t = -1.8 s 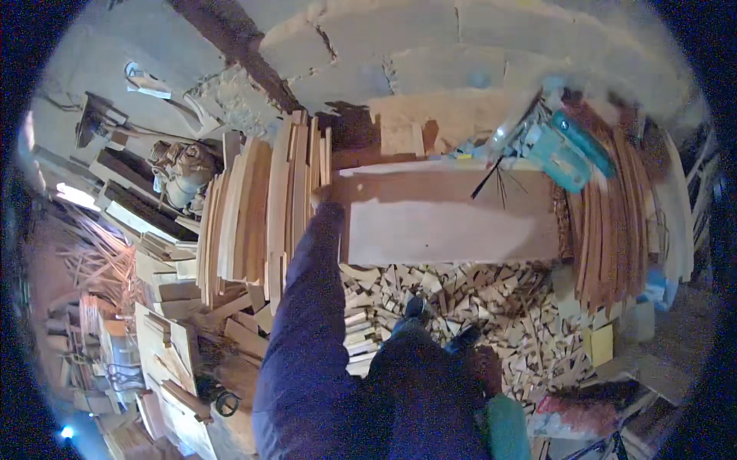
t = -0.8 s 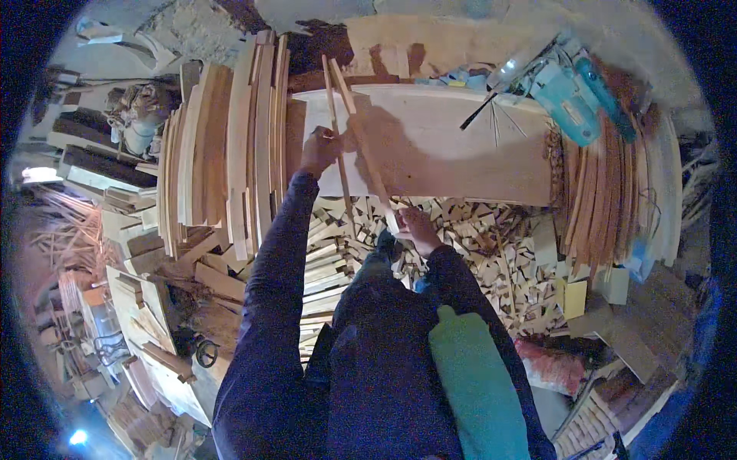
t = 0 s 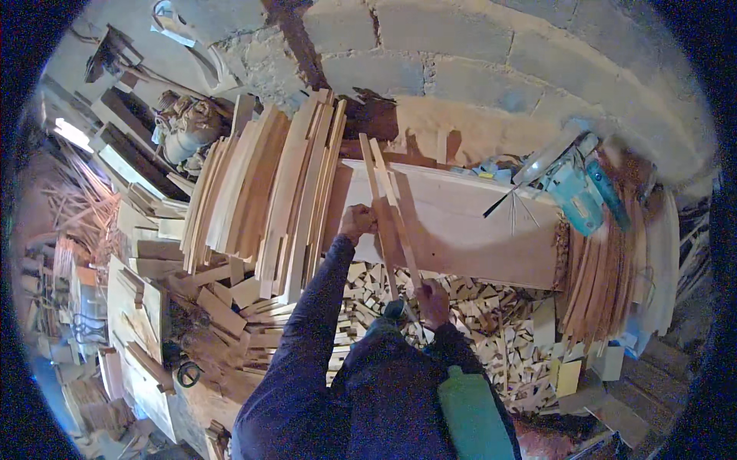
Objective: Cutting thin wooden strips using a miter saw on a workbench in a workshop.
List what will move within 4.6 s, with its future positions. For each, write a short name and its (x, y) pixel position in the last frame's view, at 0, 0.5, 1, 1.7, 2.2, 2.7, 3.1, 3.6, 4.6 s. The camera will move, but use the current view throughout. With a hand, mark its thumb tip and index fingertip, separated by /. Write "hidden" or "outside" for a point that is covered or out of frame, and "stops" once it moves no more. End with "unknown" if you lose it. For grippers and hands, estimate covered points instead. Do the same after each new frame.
thin wooden strip: (379, 216) (385, 218) (396, 218) (398, 220) (417, 282) (428, 270) (433, 238) (436, 214) (430, 182)
thin wooden strip: (397, 216) (399, 216) (404, 216) (401, 215) (422, 282) (432, 272) (436, 242) (438, 218) (431, 186)
left hand: (376, 214)/(375, 216) (383, 213)/(381, 212) (400, 214)/(390, 214) (410, 220)/(402, 217) (385, 306)/(399, 288) (406, 277)/(410, 270) (421, 243)/(435, 234) (421, 218)/(428, 207) (428, 184)/(431, 173)
right hand: (417, 290)/(419, 283) (413, 289)/(421, 279) (414, 291)/(408, 293) (406, 297)/(401, 294) (467, 261)/(481, 254) (491, 266)/(496, 262) (506, 260)/(511, 257) (505, 230)/(509, 230) (477, 199)/(478, 197)

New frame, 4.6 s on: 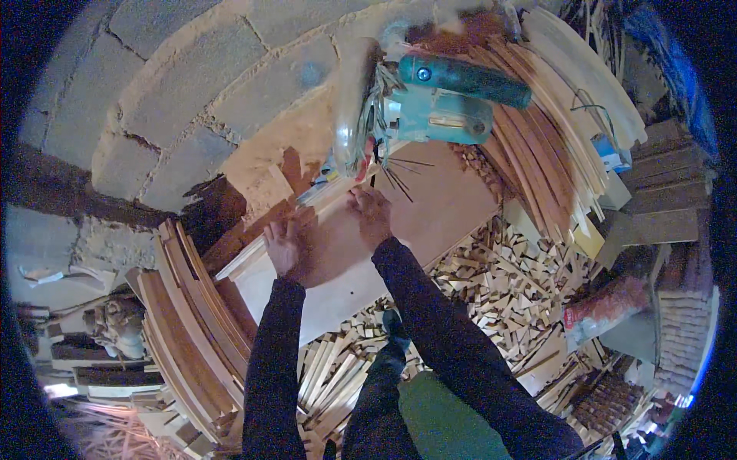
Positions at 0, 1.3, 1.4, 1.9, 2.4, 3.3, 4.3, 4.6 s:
teal miter saw: (433, 110) (433, 110) (433, 110) (433, 110) (433, 110) (427, 112) (424, 137) (423, 112)
left hand: (296, 230)/(290, 218) (295, 227)/(290, 212) (307, 222)/(295, 203) (336, 202)/(317, 177) (328, 204)/(317, 179) (333, 205)/(318, 177) (333, 203)/(319, 177) (336, 204)/(323, 180)
right hand: (353, 196)/(354, 192) (375, 181)/(385, 162) (385, 185)/(396, 168) (495, 234)/(491, 226) (529, 77)/(532, 53) (419, 94)/(421, 65) (416, 182)/(435, 140) (439, 130)/(423, 72)

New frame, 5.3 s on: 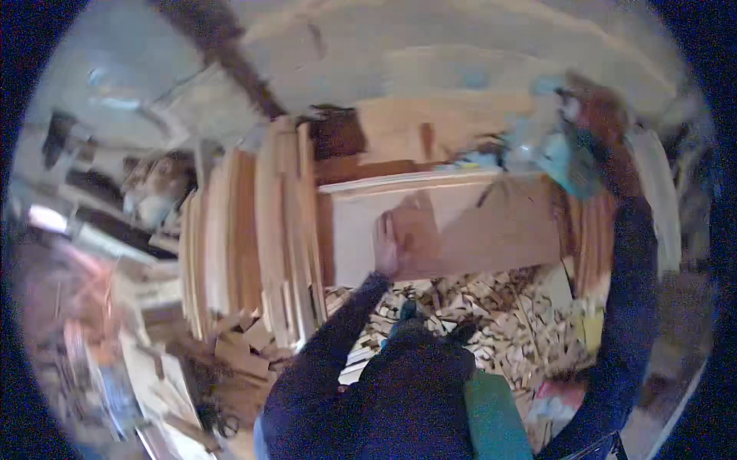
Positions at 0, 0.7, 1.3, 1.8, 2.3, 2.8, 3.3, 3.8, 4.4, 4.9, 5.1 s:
thin wooden strip: (403, 186) (403, 186) (416, 191) (455, 254) (615, 236) (611, 210) hidden hidden hidden hidden hidden
thin wooden strip: (403, 191) (403, 191) (425, 201) (469, 264) (632, 247) (624, 216) hidden hidden hidden hidden hidden
left hand: (404, 230)/(383, 210) (358, 242)/(343, 229) (392, 218)/(384, 194) (394, 303)/(399, 287) (536, 333)/(540, 313) (432, 360)/(430, 346) (316, 312)/(298, 303) (285, 271)/(266, 261) (246, 278)/(224, 272) (203, 315)/(186, 310) (223, 314)/(196, 306)
right hand: (602, 161)/(600, 136) (596, 157)/(592, 126) (589, 156)/(595, 136) (542, 296)/(558, 283) (617, 262)/(630, 251) (622, 211)/(625, 209) (538, 293)/(546, 280) (443, 307)/(442, 298) (390, 292)/(386, 277) (401, 274)/(404, 256) (405, 273)/(404, 254)

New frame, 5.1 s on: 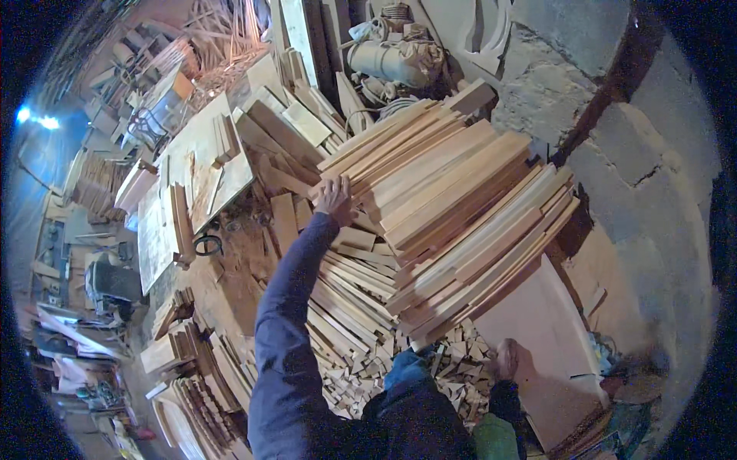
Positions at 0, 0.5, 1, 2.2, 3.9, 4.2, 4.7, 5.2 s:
bundle of thin wooden strips: (382, 154) (387, 154) (396, 148) (404, 128) (518, 273) (523, 278) (529, 271) (527, 271)
thin wooden strip: hidden hidden hidden hidden (527, 283) (524, 295) (519, 332) (520, 346)
left hand: (352, 208)/(343, 177) (349, 202)/(350, 186) (347, 193)/(348, 173) (352, 204)/(349, 184) (462, 329)/(459, 317) (461, 340)/(463, 317) (469, 325)/(474, 313) (475, 327)/(473, 318)
right hand: (490, 351)/(502, 340) (489, 359)/(500, 344) (490, 353)/(503, 342) (484, 352)/(495, 339) (507, 298)/(510, 299) (511, 299)/(509, 299) (518, 329)/(507, 324) (521, 348)/(514, 342)

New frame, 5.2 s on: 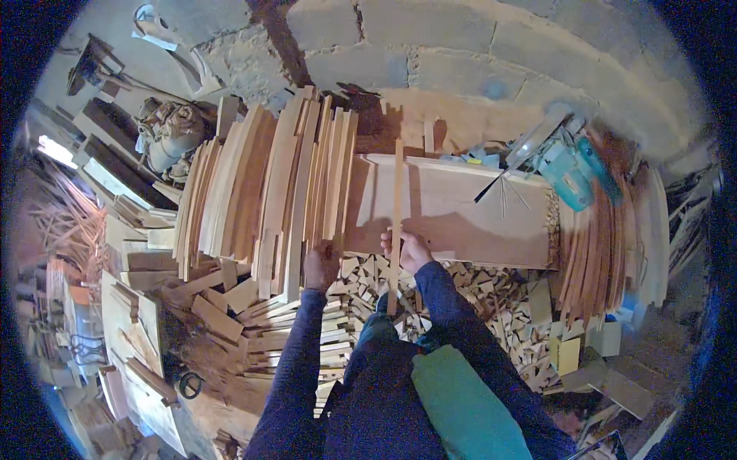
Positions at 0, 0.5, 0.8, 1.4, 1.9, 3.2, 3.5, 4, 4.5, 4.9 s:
bundle of thin wooden strips: (336, 178) (340, 199) stops
thin wooden strip: (396, 227) (404, 232) (402, 233) (403, 231) (405, 231) (408, 229) (409, 230) (411, 216) (409, 204) (397, 168)
thin wooden strip: (343, 184) (374, 220) (378, 221) (375, 225) (377, 225) (404, 233) (404, 230) (404, 216) (398, 214) (379, 189)
left hand: (339, 251)/(333, 247) (366, 276)/(372, 274) (369, 282)/(374, 278) (365, 281)/(375, 279) (370, 286)/(378, 283) (392, 292)/(393, 287) (391, 277)/(388, 271) (408, 226)/(400, 224) (388, 213)/(394, 197) (366, 180)/(380, 172)
right hand: (397, 228)/(388, 229) (404, 237)/(401, 240) (401, 236)/(402, 236) (404, 231)/(402, 233) (404, 233)/(405, 234) (407, 230)/(396, 235) (407, 233)/(399, 235) (413, 249)/(406, 239) (416, 229)/(405, 235) (407, 205)/(397, 203)

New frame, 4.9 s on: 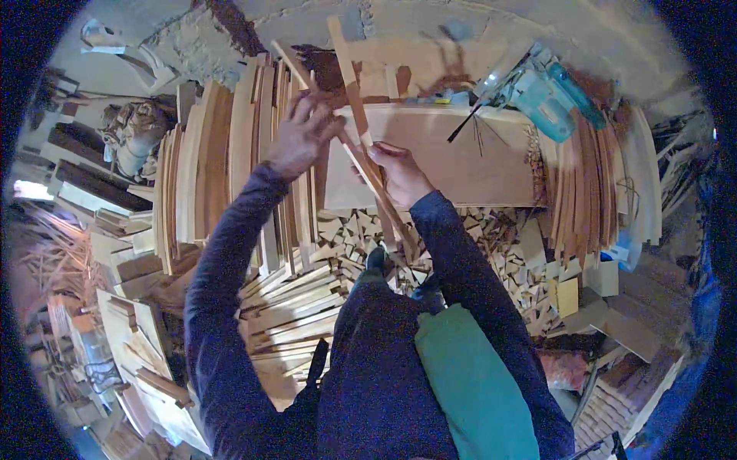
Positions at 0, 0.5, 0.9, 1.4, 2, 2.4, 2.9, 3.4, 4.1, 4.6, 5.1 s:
thin wooden strip: (357, 115) (396, 165) (393, 158) (386, 159) (421, 209) (432, 212) (435, 178) (402, 133) (403, 120) stops
thin wooden strip: (343, 140) (339, 157) (387, 157) (382, 158) (419, 205) (431, 209) (435, 175) (401, 130) (403, 116) stops
left hand: (324, 131)/(338, 120) (325, 197)/(322, 182) (381, 190)/(380, 176) (382, 180)/(379, 170) (383, 236)/(394, 226) (398, 230)/(402, 223) (420, 182)/(428, 167) (367, 138)/(368, 131) (376, 123)/(377, 113) stops
right hand: (373, 151)/(363, 151) (393, 172)/(385, 171) (384, 172)/(376, 174) (379, 178)/(371, 176) (466, 175)/(478, 164) (490, 189)/(497, 179) (517, 198)/(517, 193) (464, 139)/(468, 140) (468, 128)/(470, 124) (478, 124)/(478, 125) (476, 124)/(474, 122)

